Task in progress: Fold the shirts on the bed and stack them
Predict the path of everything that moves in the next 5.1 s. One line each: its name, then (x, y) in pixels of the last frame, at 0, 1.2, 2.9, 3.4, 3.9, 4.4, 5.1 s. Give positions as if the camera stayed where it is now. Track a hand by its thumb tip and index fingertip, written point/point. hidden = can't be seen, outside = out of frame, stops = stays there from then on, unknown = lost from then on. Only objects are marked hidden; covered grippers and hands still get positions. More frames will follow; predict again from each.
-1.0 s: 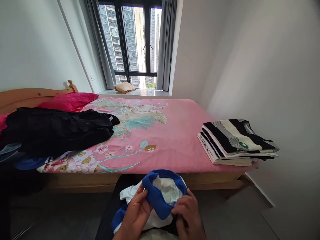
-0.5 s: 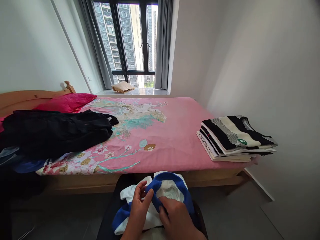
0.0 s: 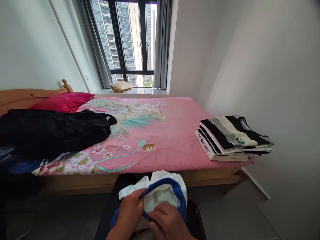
white and blue polo shirt: (156, 199) (158, 201) (159, 206) (160, 205) (157, 205) (158, 201) (164, 206)
left hand: (141, 199)/(149, 190) (143, 201)/(145, 188) (126, 229)/(130, 225) (128, 223)/(130, 220) (127, 224)/(131, 220) (131, 223)/(134, 219) (137, 206)/(135, 195)

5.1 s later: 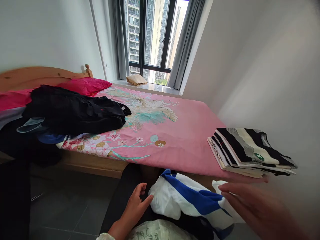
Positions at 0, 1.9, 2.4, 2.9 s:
white and blue polo shirt: (190, 200) (208, 173) (239, 149) (234, 157)
left hand: (151, 195)/(147, 185) (106, 143)/(108, 137) (115, 104)/(118, 106) (178, 145)/(169, 151)

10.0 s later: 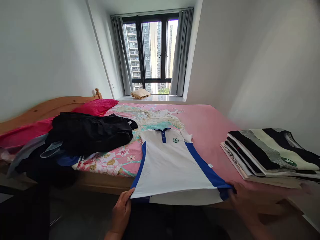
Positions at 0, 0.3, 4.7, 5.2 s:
white and blue polo shirt: (173, 167) (172, 168) hidden (177, 106)

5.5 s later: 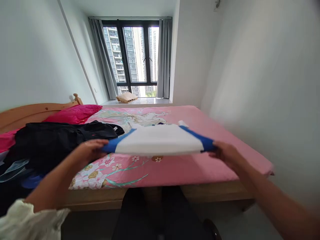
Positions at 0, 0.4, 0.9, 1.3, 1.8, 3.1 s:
white and blue polo shirt: (159, 139) (159, 165) (160, 162) (160, 162) (159, 161) (160, 166)
left hand: (102, 136)/(101, 131) (120, 199)/(119, 194) (135, 205)/(134, 201) (156, 195)/(155, 194) (164, 189)/(163, 194) (124, 194)/(124, 193)
right hand: (212, 144)/(213, 143) (202, 188)/(204, 188) (195, 195)/(196, 196) (189, 192)/(189, 194) (187, 189)/(189, 194) (200, 190)/(200, 190)

